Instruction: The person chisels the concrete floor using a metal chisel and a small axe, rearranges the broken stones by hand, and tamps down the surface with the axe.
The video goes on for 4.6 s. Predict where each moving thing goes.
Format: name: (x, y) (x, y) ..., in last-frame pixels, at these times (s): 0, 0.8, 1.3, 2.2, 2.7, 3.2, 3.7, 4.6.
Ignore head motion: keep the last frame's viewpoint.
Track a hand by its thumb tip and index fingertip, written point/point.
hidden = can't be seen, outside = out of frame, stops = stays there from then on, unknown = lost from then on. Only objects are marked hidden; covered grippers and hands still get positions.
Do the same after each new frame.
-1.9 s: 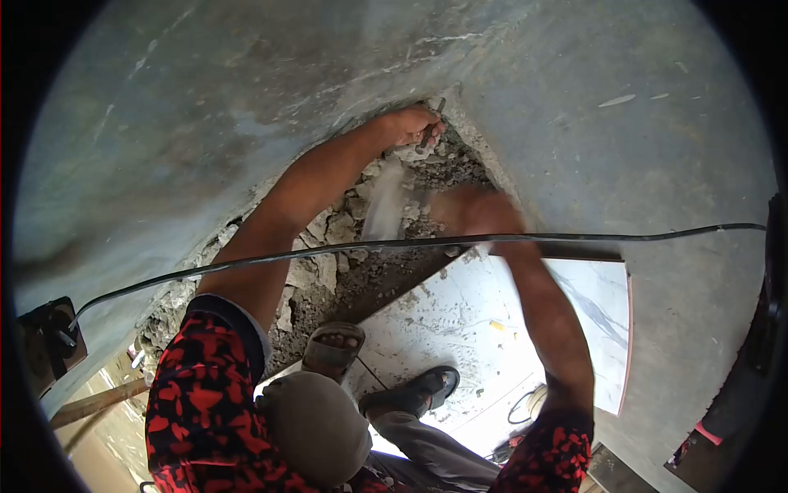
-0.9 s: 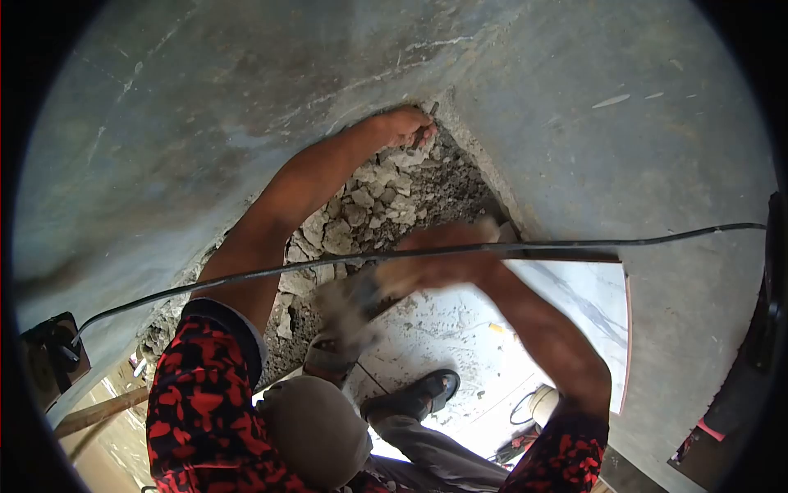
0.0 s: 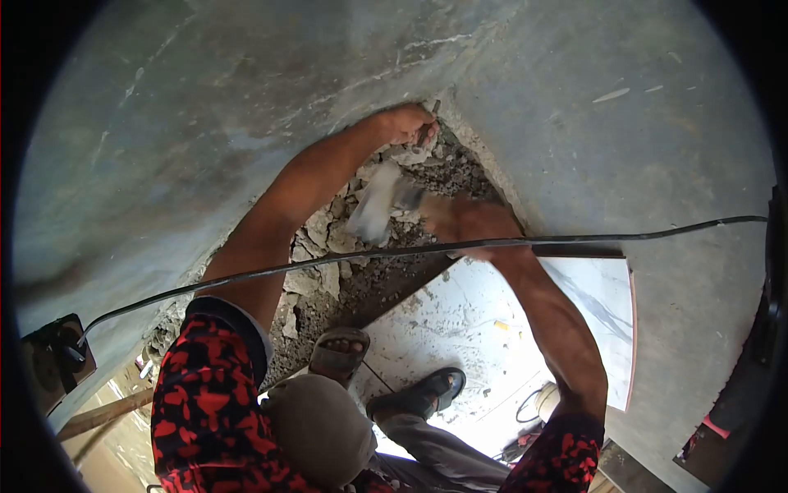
small axe with wooden handle: (426, 205) (406, 277) (466, 172) (417, 268) (454, 184) (437, 232) (495, 160) (430, 216)
left hand: (433, 118)/(434, 130) (434, 114)/(435, 127) (432, 109)/(433, 123) (435, 112)/(437, 128) (431, 109)/(433, 124) (433, 110)/(437, 128) (330, 159)/(342, 158) (310, 258)/(323, 269)
right hand: (442, 227)/(467, 218) (435, 241)/(446, 219) (452, 208)/(471, 195) (439, 258)/(439, 233) (455, 206)/(479, 196) (452, 242)/(477, 228) (490, 183)/(516, 187) (435, 231)/(458, 220)

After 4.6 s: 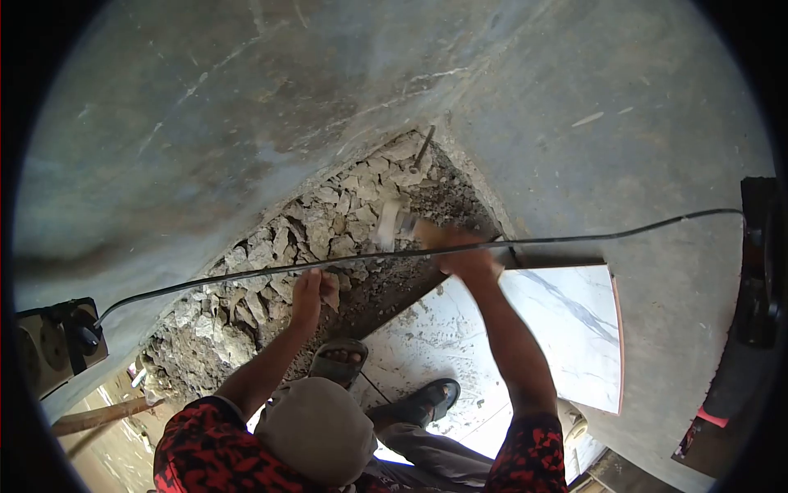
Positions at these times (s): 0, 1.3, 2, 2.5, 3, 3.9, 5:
small axe with wooden handle: (426, 232) (496, 371) (496, 369) (473, 348) (451, 312) (401, 282) (381, 307)
thin metal chisel: (424, 147) (414, 174) (422, 177) (429, 179) (429, 174) (430, 171) (429, 166)
left hand: (314, 270)/(326, 280) (416, 181)/(417, 187) (390, 165)/(397, 175) (430, 168)/(438, 173) (432, 168)/(442, 174) (436, 163)/(439, 174) (435, 162)/(437, 173)
right hand: (431, 245)/(452, 235) (494, 393)/(509, 388) (489, 393)/(507, 383) (468, 369)/(480, 354) (452, 329)/(466, 307) (409, 286)/(416, 266) (384, 319)/(391, 296)

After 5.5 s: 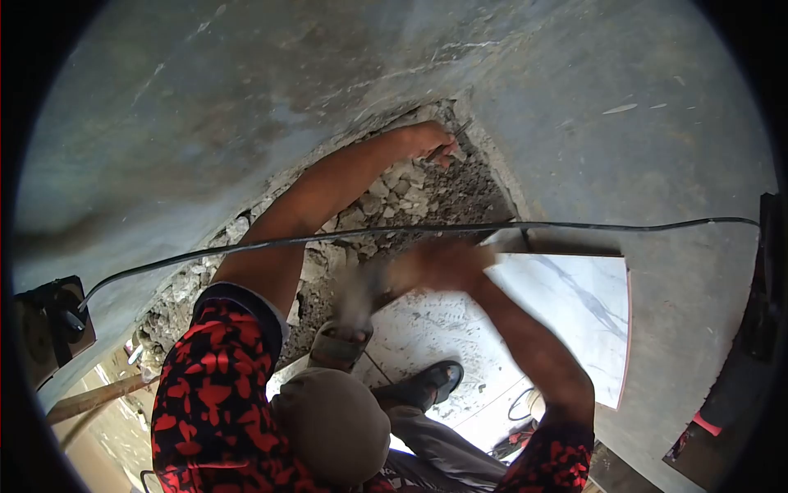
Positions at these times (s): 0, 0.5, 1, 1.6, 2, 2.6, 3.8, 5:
small axe with wooden handle: (404, 274) (448, 207) (378, 294) (447, 206) (443, 215) (420, 254) (429, 256) (368, 286)
right hand: (406, 278)/(415, 257) (440, 226)/(454, 214) (388, 300)/(397, 279) (438, 224)/(458, 214) (438, 235)/(451, 227) (443, 246)/(461, 242) (430, 282)/(448, 256) (395, 292)/(391, 274)

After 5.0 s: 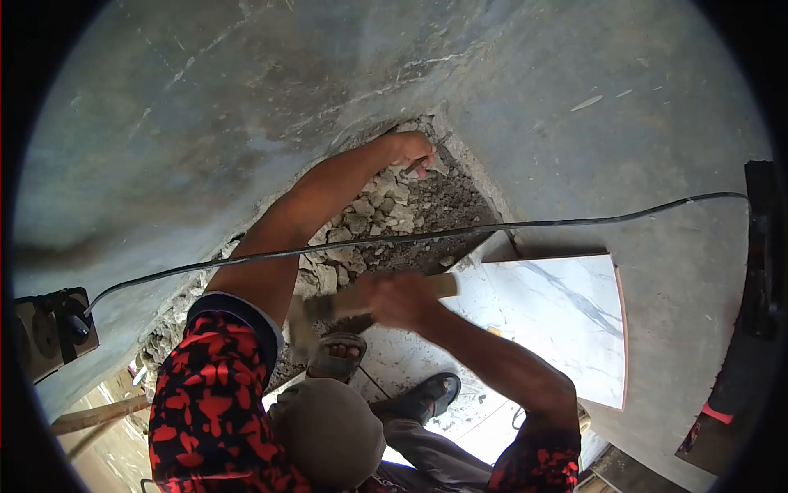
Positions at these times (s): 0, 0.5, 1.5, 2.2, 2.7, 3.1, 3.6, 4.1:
small axe with wooden handle: (355, 301) (393, 263) (363, 295) (414, 236) (365, 303) (363, 310) (446, 215) (395, 260)
right hand: (380, 305)/(375, 288) (392, 286)/(394, 272) (384, 292)/(382, 281) (427, 262)/(430, 239) (392, 300)/(380, 286) (395, 297)/(389, 280) (438, 264)/(429, 248) (420, 280)/(419, 260)

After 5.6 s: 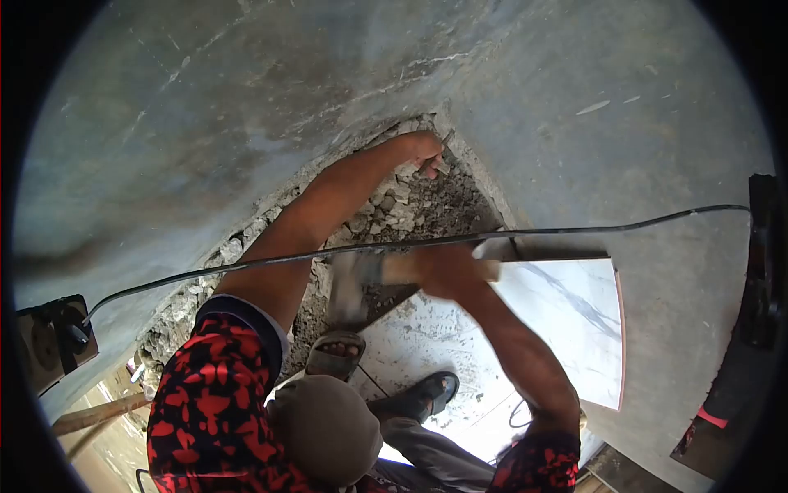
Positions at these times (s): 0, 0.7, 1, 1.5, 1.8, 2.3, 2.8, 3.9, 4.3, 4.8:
small axe with wooden handle: (399, 269) (412, 258) (435, 222) (383, 302) (440, 237) (444, 231) (436, 212) (428, 217) (433, 219) (425, 250)
right hand: (426, 280)/(418, 261) (438, 272)/(437, 254) (451, 244)/(451, 230) (412, 299)/(402, 283) (471, 255)/(473, 237) (464, 241)/(464, 225) (461, 229)/(461, 217) (451, 232)/(453, 217) (457, 234)/(461, 223) (434, 272)/(447, 256)

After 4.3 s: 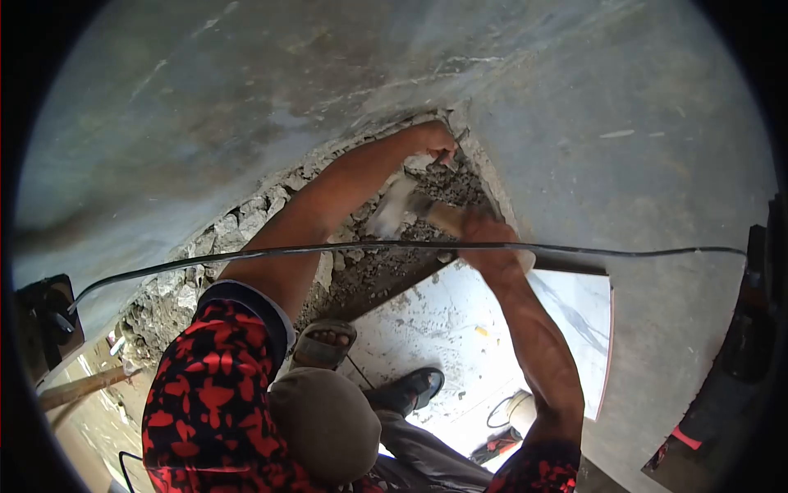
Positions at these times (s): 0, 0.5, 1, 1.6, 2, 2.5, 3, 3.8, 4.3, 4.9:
small axe with wooden handle: (443, 217) (429, 246) (391, 251) (433, 214) (449, 211) (490, 314) (514, 367) (513, 371) (509, 358) (507, 358)
thin metal chisel: (452, 145) (451, 147) (454, 150) (454, 143) (454, 143) (457, 148) (469, 146) (480, 141) (471, 141) (460, 140)
left hand: (460, 147)/(452, 156) (460, 147)/(452, 155) (472, 140)/(461, 131) (360, 317)/(360, 327) (334, 237)/(345, 247) (447, 146)/(455, 161) (470, 138)/(476, 141) (469, 134)/(472, 132) (469, 126)/(474, 130) (458, 144)/(458, 150)
right hand: (466, 235)/(471, 225) (436, 270)/(450, 255) (402, 284)/(408, 270) (442, 234)/(449, 219) (446, 241)/(459, 229) (480, 353)/(493, 330) (494, 400)/(508, 380) (489, 403)/(502, 386) (485, 393)/(499, 370) (487, 389)/(501, 368)

